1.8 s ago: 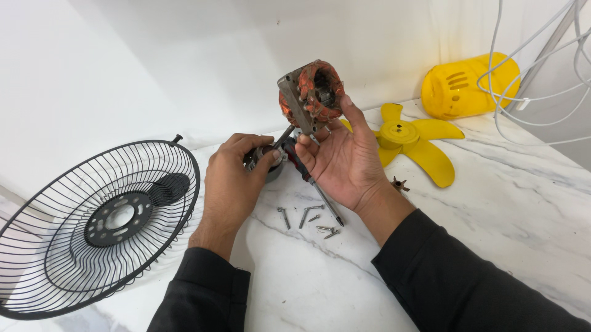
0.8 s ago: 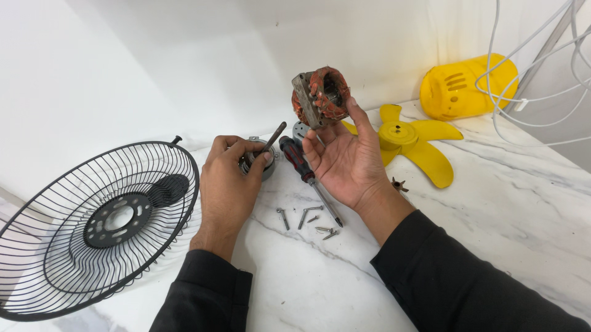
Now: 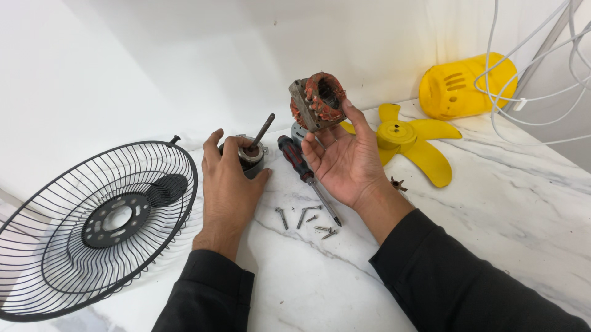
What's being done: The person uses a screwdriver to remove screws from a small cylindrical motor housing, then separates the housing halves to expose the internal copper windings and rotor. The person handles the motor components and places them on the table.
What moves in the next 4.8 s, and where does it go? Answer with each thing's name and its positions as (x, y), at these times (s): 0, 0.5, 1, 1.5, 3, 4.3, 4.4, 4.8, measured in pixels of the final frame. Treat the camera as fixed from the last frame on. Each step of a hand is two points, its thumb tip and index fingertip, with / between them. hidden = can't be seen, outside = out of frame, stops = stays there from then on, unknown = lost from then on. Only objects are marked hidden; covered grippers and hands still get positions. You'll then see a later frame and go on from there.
stator with copper windings: (318, 101) (272, 141) (253, 164) (257, 165) (272, 169) (262, 173) stops
rotor with long steel shaft: (249, 155) (238, 155) (227, 154) (226, 155) (221, 141) (228, 126) (232, 125) (260, 118)
gray metal motor housing half: (249, 159) (232, 155) (226, 155) (227, 154) (228, 133) (251, 119) (258, 118) (285, 115)
left hand: (268, 176)/(246, 147) (252, 167)/(232, 148) (238, 169)/(221, 149) (243, 172)/(217, 155) (248, 141)/(212, 135) (257, 131)/(218, 117) (259, 130)/(223, 116) (278, 126)/(253, 109)
right hand: (348, 101)/(321, 114) (290, 130)/(291, 136) (268, 156)/(276, 143) (272, 155)/(280, 142) (279, 159)/(287, 149) (274, 139)/(279, 122) (284, 118)/(283, 107) (308, 103)/(282, 106)

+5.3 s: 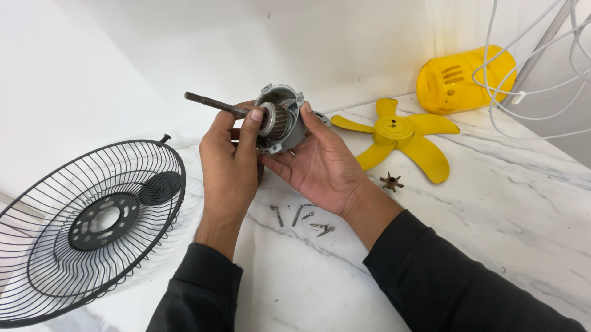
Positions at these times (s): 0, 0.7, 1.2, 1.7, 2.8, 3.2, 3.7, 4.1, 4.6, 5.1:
rotor with long steel shaft: (271, 120) (274, 125) (273, 125) (275, 127) (266, 131) (259, 136) (235, 129) (218, 134) (221, 142) (224, 146)
gray metal motor housing half: (280, 118) (284, 126) (283, 128) (286, 127) (276, 128) (264, 136) (244, 136) (229, 139) (233, 148) (236, 153)
left hand: (257, 112)/(260, 113) (269, 111)/(267, 115) (269, 115)/(262, 105) (271, 120)/(266, 101) (260, 111)/(251, 97) (255, 111)/(247, 100) (225, 110)/(225, 107) (207, 114)/(203, 119) (220, 121)/(210, 128) (225, 119)/(220, 131)
right hand: (307, 102)/(274, 110) (308, 106)/(269, 121) (303, 112)/(273, 124) (308, 108)/(275, 120) (295, 114)/(270, 128) (281, 121)/(261, 132) (281, 114)/(250, 127) (274, 119)/(246, 123) (247, 169)/(252, 130) (251, 165)/(250, 134)

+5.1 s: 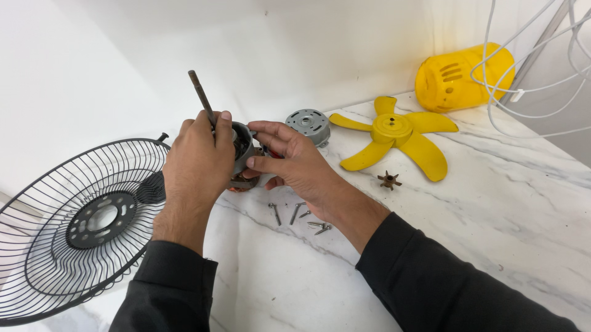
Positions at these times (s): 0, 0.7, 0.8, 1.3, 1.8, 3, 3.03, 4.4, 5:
rotor with long steel shaft: (223, 142) (226, 142) (226, 142) (225, 144) (227, 144) (224, 143) (225, 143) (232, 143) (208, 124)
gray metal motor housing half: (234, 149) (231, 150) (231, 150) (231, 149) (232, 150) (232, 150) (232, 150) (232, 147) (218, 125)
left hand: (222, 115)/(218, 127) (224, 127)/(228, 134) (227, 130)/(228, 132) (227, 139)/(227, 137) (229, 138)/(224, 136) (235, 150)/(203, 117) (235, 150)/(204, 117) (265, 155)/(211, 108) (232, 130)/(208, 118)
right hand: (249, 162)/(249, 131) (252, 154)/(252, 131) (251, 153)/(251, 132) (243, 158)/(245, 141) (244, 161)/(246, 142) (246, 163)/(245, 139) (246, 163)/(245, 139) (252, 163)/(256, 135) (235, 197)/(259, 116)

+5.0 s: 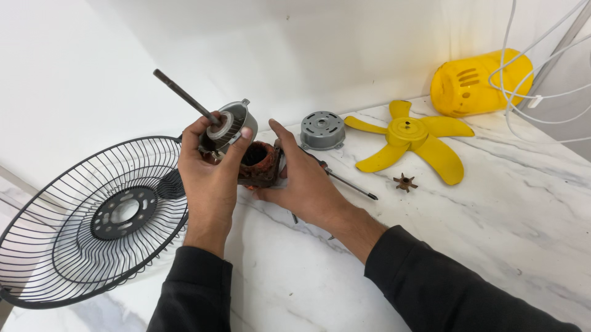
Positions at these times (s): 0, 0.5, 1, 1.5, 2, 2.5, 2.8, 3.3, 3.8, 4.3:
stator with copper windings: (259, 165) (263, 167) (291, 131) (294, 115) (307, 108) (302, 105) (291, 112) (279, 126) (282, 125) (277, 128)
rotor with long steel shaft: (223, 126) (217, 132) (221, 138) (240, 158) (252, 161) (257, 165) (258, 163) (263, 155) (264, 150) (258, 143)
gray metal motor housing half: (233, 127) (229, 130) (232, 137) (247, 161) (255, 164) (256, 167) (255, 166) (260, 161) (252, 154) (243, 148)
left hand: (246, 133)/(223, 121) (245, 132)/(215, 120) (251, 133)/(218, 126) (269, 165)/(238, 150) (277, 170)/(250, 156) (273, 182)/(254, 157) (273, 180)/(256, 154) (281, 173)/(254, 144) (282, 165)/(233, 127) (276, 161)/(208, 117)
right hand: (248, 198)/(272, 119) (255, 194)/(277, 144) (296, 126)/(309, 123) (325, 105)/(306, 112) (347, 101)/(314, 115) (323, 108)/(310, 110) (309, 118)/(308, 105) (292, 130)/(306, 112) (296, 124)/(307, 112) (299, 121)/(306, 116)

